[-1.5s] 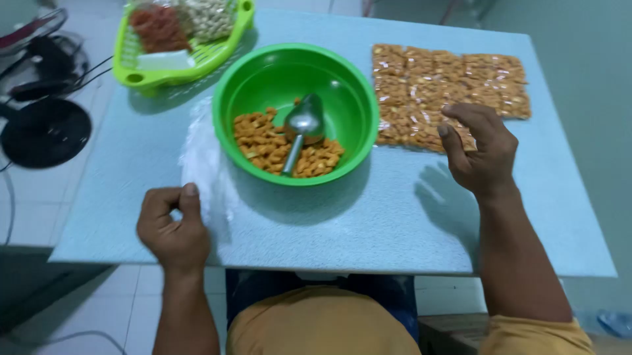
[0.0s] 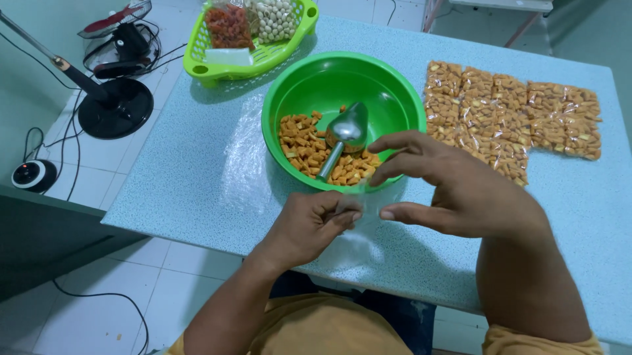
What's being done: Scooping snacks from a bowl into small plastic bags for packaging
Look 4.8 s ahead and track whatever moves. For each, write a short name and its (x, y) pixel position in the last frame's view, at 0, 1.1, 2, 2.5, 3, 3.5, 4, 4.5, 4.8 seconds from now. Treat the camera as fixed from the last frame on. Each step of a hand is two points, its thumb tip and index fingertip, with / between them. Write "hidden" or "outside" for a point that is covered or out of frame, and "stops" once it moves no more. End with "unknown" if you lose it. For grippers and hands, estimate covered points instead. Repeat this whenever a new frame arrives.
small clear plastic bag: (354, 219) (319, 227) (298, 221) (298, 241) (300, 239) (310, 252) (325, 224) (320, 231) (322, 231)
left hand: (358, 216)/(363, 214) (311, 228)/(315, 225) (288, 222)/(280, 215) (285, 229)/(286, 245) (301, 247)/(292, 257) (307, 252)/(298, 228) (329, 239)/(331, 233) (327, 238)/(327, 238) (329, 242)/(323, 248)
right hand: (387, 218)/(370, 187) (323, 240)/(336, 248) (314, 239)/(314, 233) (310, 237)/(314, 248) (306, 232)/(312, 230) (324, 248)/(330, 244) (339, 219)/(337, 206) (328, 247)/(328, 238) (331, 246)/(331, 237)

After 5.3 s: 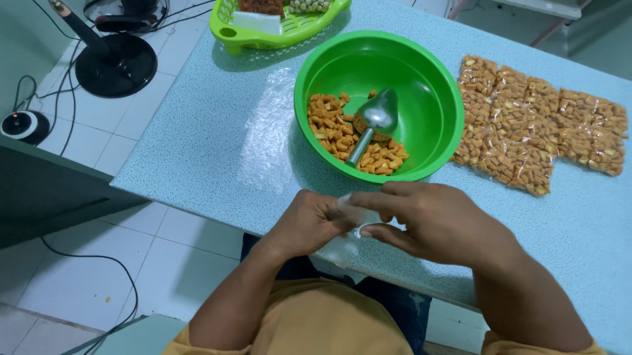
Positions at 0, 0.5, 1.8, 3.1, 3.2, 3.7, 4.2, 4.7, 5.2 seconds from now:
small clear plastic bag: (348, 225) (345, 220) (331, 201) (331, 202) (330, 202) (331, 203) (343, 210) (343, 205) (347, 204)
metal scoop: (377, 115) (366, 115) (382, 98) (403, 101) (405, 99) (408, 109) (426, 102) (434, 111) (401, 137)
left hand: (357, 220)/(359, 228) (348, 220)/(355, 213) (337, 203)/(339, 189) (338, 202)/(339, 186) (339, 202)/(339, 186) (337, 202)/(337, 190) (348, 209)/(349, 201) (349, 204)/(354, 197) (348, 207)/(355, 204)
right hand: (366, 233)/(347, 201) (374, 153)/(354, 141) (400, 64)/(399, 69) (427, 64)/(422, 69) (430, 61)/(425, 66) (430, 68)/(425, 75) (463, 63)/(452, 67) (473, 68)/(459, 72) (427, 88)/(415, 86)

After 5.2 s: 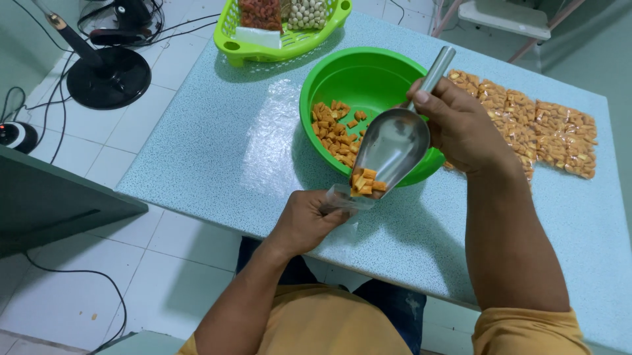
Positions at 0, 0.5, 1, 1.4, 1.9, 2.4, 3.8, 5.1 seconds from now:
metal scoop: (397, 141) (408, 121) (367, 105) (391, 117) (405, 102) (396, 117) (401, 113) (372, 90)
left hand: (349, 207)/(355, 204) (353, 217)/(357, 206) (341, 211)/(346, 197) (346, 211)/(351, 197) (346, 211)/(353, 196) (347, 211)/(355, 196) (347, 213)/(351, 198) (351, 222)/(355, 209)
right hand: (420, 96)/(409, 94) (441, 82)/(432, 70) (373, 111)/(373, 91) (414, 82)/(408, 85) (440, 66)/(429, 72) (423, 76)/(416, 79) (432, 78)/(424, 83) (379, 72)/(383, 60)

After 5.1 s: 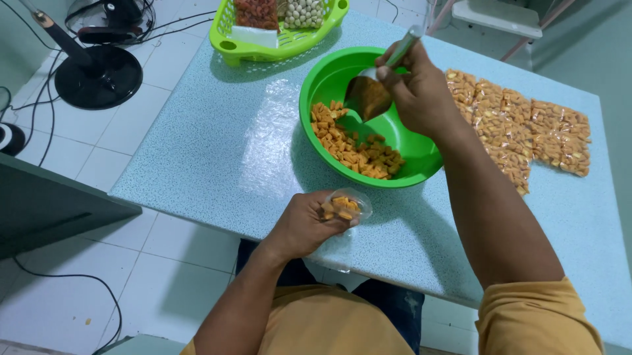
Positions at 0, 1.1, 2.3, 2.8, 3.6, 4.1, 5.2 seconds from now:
metal scoop: (373, 90) (391, 111) (378, 123) (389, 111) (406, 118) (372, 161) (391, 125)
left hand: (354, 223)/(357, 210) (353, 217)/(346, 218) (355, 215)/(340, 218) (356, 218)/(350, 211) (357, 219)/(355, 206) (356, 228)/(354, 208) (358, 221)/(351, 204)
right hand: (381, 71)/(385, 59) (412, 72)/(405, 80) (388, 89)/(385, 94) (409, 76)/(400, 85) (431, 75)/(417, 86) (386, 136)/(376, 124) (411, 89)/(403, 96)

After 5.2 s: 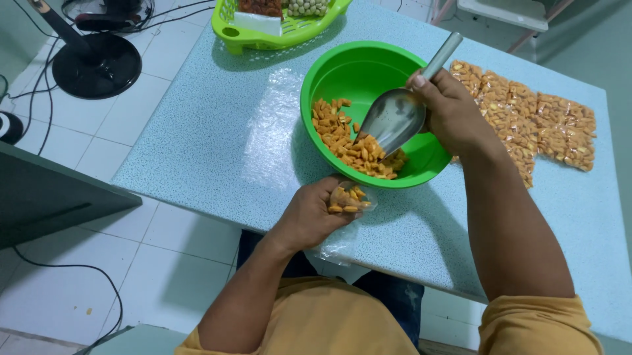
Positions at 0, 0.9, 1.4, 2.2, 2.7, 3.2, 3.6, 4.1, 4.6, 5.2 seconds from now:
small clear plastic bag: (349, 203) (349, 201) (349, 202) (348, 204) (340, 212) (345, 204) (358, 211) (414, 228) (416, 233) (409, 225)
metal scoop: (398, 114) (413, 100) (414, 104) (402, 131) (369, 197) (400, 150) (389, 117) stops
left hand: (362, 212)/(356, 195) (362, 214)/(355, 196) (363, 215)/(356, 198) (360, 216)/(359, 196) (363, 229)/(359, 200) (361, 227)/(361, 197) (373, 231)/(373, 202) (414, 249)/(420, 212) (408, 239)/(416, 232) (396, 241)/(412, 214)
right hand: (419, 78)/(410, 86) (444, 64)/(429, 71) (442, 67)/(427, 74) (425, 86)/(410, 87) (390, 216)/(388, 192) (408, 169)/(402, 152) (441, 236)/(450, 215) (435, 238)/(433, 235) (427, 232)/(430, 217) (440, 211)/(430, 206)

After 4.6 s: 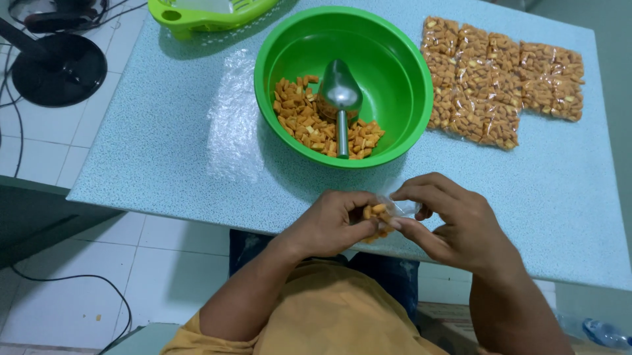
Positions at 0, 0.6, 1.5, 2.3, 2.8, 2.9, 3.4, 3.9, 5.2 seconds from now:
small clear plastic bag: (385, 216) (376, 209) (371, 218) (354, 194) (358, 195) (358, 194) (350, 183) stops
metal scoop: (341, 94) (341, 94) (341, 94) (341, 94) (321, 66) (337, 53) (317, 33) (314, 67) (398, 62)
left hand: (380, 223)/(388, 213) (365, 227)/(379, 197) (372, 231)/(378, 207) (351, 218)/(356, 205) (352, 216)/(359, 195) (351, 215)/(358, 197) (348, 206)/(350, 187) (348, 205)/(349, 188) (350, 206)/(336, 204)
right hand: (394, 215)/(396, 199) (407, 190)/(396, 187) (394, 204)/(380, 202) (364, 127)/(334, 105) (343, 76)/(347, 83) (358, 44)/(357, 38) (335, 6)/(337, 10) (330, 32)/(331, 41) (429, 11)/(405, 31)

